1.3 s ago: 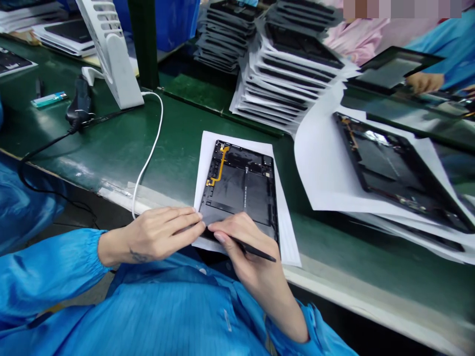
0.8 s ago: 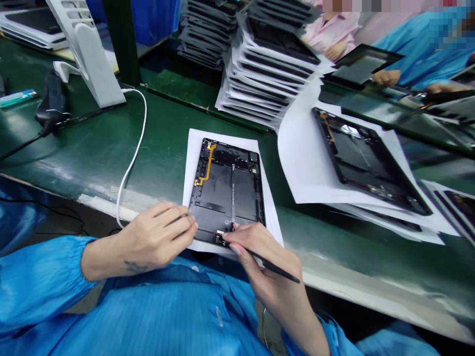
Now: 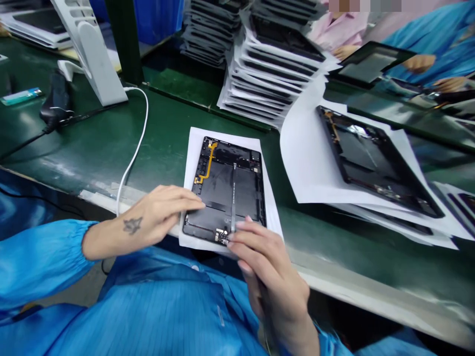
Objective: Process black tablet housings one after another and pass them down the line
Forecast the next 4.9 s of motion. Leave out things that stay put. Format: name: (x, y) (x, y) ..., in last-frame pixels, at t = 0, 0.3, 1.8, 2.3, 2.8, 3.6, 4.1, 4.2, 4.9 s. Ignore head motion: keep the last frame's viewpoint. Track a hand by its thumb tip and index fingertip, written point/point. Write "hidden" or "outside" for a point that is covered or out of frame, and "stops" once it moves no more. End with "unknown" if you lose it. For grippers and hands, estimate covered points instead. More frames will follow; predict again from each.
black tweezers: (263, 297) (207, 271) hidden hidden (282, 254) (360, 209) (337, 225) (326, 223) hidden
black tablet housing on white sheet: (226, 193) (229, 197) hidden hidden (312, 11) (299, 24) stops
black tablet housing on white sheet: (375, 158) (375, 158) (375, 158) (375, 158) (375, 158) (364, 150) (313, 146) (309, 147) (248, 179)
left hand: (179, 206)/(205, 206) (166, 194)/(192, 183) unknown
right hand: (238, 257)/(221, 247) (197, 254)/(197, 239) unknown

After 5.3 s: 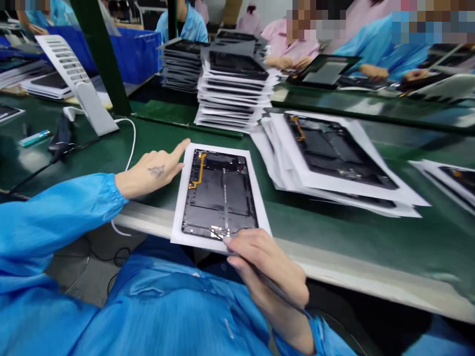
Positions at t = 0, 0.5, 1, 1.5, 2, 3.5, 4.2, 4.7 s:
black tweezers: (269, 283) (214, 266) (220, 256) (196, 242) (202, 244) hidden hidden hidden
black tablet housing on white sheet: (220, 195) (226, 202) (225, 201) (223, 200) (223, 199) (225, 196) (230, 198) (227, 195)
left hand: (184, 173)/(187, 164) (183, 227)/(184, 228) (186, 216)/(185, 222) (180, 213)/(186, 213) (181, 212)/(185, 214) (183, 231)/(196, 202) (188, 230)/(197, 206) (187, 231)/(196, 206)
right hand: (230, 255)/(222, 247) (200, 245)/(187, 233) (212, 236)/(197, 229) (200, 222)/(192, 232) (201, 221)/(190, 217) (205, 228)/(195, 224) (202, 229)/(184, 220) (188, 225)/(190, 230)

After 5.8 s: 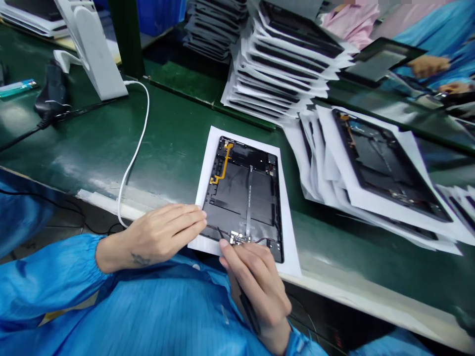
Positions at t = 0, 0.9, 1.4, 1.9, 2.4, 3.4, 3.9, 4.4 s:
black tweezers: (246, 302) (252, 250) (282, 260) (272, 290) (285, 305) (216, 261) (252, 266) (285, 270)
black tablet housing on white sheet: (243, 198) (244, 194) (245, 196) (244, 194) (243, 196) (243, 190) (401, 3) outside
left hand: (190, 230)/(205, 224) (204, 237)/(214, 229) (195, 234)/(209, 224) (219, 237)/(224, 230) (206, 229)/(223, 230) (226, 164)/(219, 184) outside outside
right hand: (225, 257)/(217, 243) (223, 232)/(213, 234) (244, 239)/(232, 241) (243, 258)/(229, 250) (246, 268)/(233, 260) (236, 242)/(214, 240) unknown

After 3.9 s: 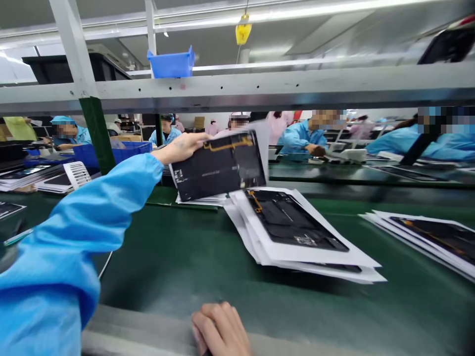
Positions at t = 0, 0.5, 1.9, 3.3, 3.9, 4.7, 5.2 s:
black tweezers: outside outside (294, 324) outside outside outside (174, 332)
black tablet housing on white sheet: (219, 165) (200, 160) (200, 167) stops
black tablet housing on white sheet: (293, 219) (293, 219) (265, 234) (207, 284) (206, 287) (206, 288) (205, 278)

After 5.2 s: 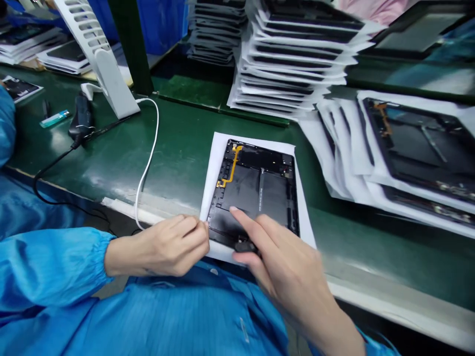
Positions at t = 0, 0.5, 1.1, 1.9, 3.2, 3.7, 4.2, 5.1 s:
black tweezers: (245, 246) hidden hidden hidden (275, 324) (261, 255) (265, 258) (297, 314)
black tablet housing on white sheet: (256, 196) (236, 194) (233, 193) (237, 192) (248, 200) stops
left hand: (199, 242)/(206, 234) (211, 241)/(226, 209) (213, 240)/(226, 212) (213, 239)/(224, 212) (201, 235)/(217, 229) (213, 244)/(221, 231) (200, 240)/(213, 230) (225, 241)/(229, 238)
right hand: (233, 257)/(230, 211) (244, 243)/(217, 219) (230, 238)/(210, 227) (216, 239)/(216, 246) (253, 270)/(241, 258) (228, 233)/(219, 237) (232, 238)/(223, 242) (255, 269)/(240, 258)

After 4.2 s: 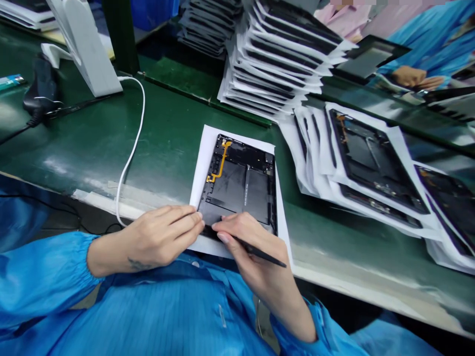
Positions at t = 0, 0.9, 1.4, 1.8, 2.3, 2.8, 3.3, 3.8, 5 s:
black tweezers: (254, 250) (279, 298) (287, 271) (310, 282) (343, 260) (365, 278) (380, 189) hidden (278, 302)
black tablet housing on white sheet: (240, 193) (240, 194) (240, 195) (242, 194) (373, 31) outside (310, 5) stops
black tablet housing on white sheet: (375, 160) (375, 160) (375, 160) (375, 160) (375, 160) (375, 160) (365, 150) (380, 142) (244, 196)
left hand: (190, 234)/(202, 224) (216, 235)/(217, 231) (201, 186)/(205, 147) (236, 175)/(230, 174) outside outside (319, 172)/(320, 174) (392, 146)/(355, 154) (201, 217)/(205, 223)
right hand: (223, 232)/(214, 236) (241, 260)/(229, 251) (251, 243)/(242, 240) (272, 254)/(264, 258) (311, 236)/(302, 237) (333, 250)/(319, 240) (392, 189)/(364, 181) (425, 181)/(388, 177) (238, 267)/(225, 256)

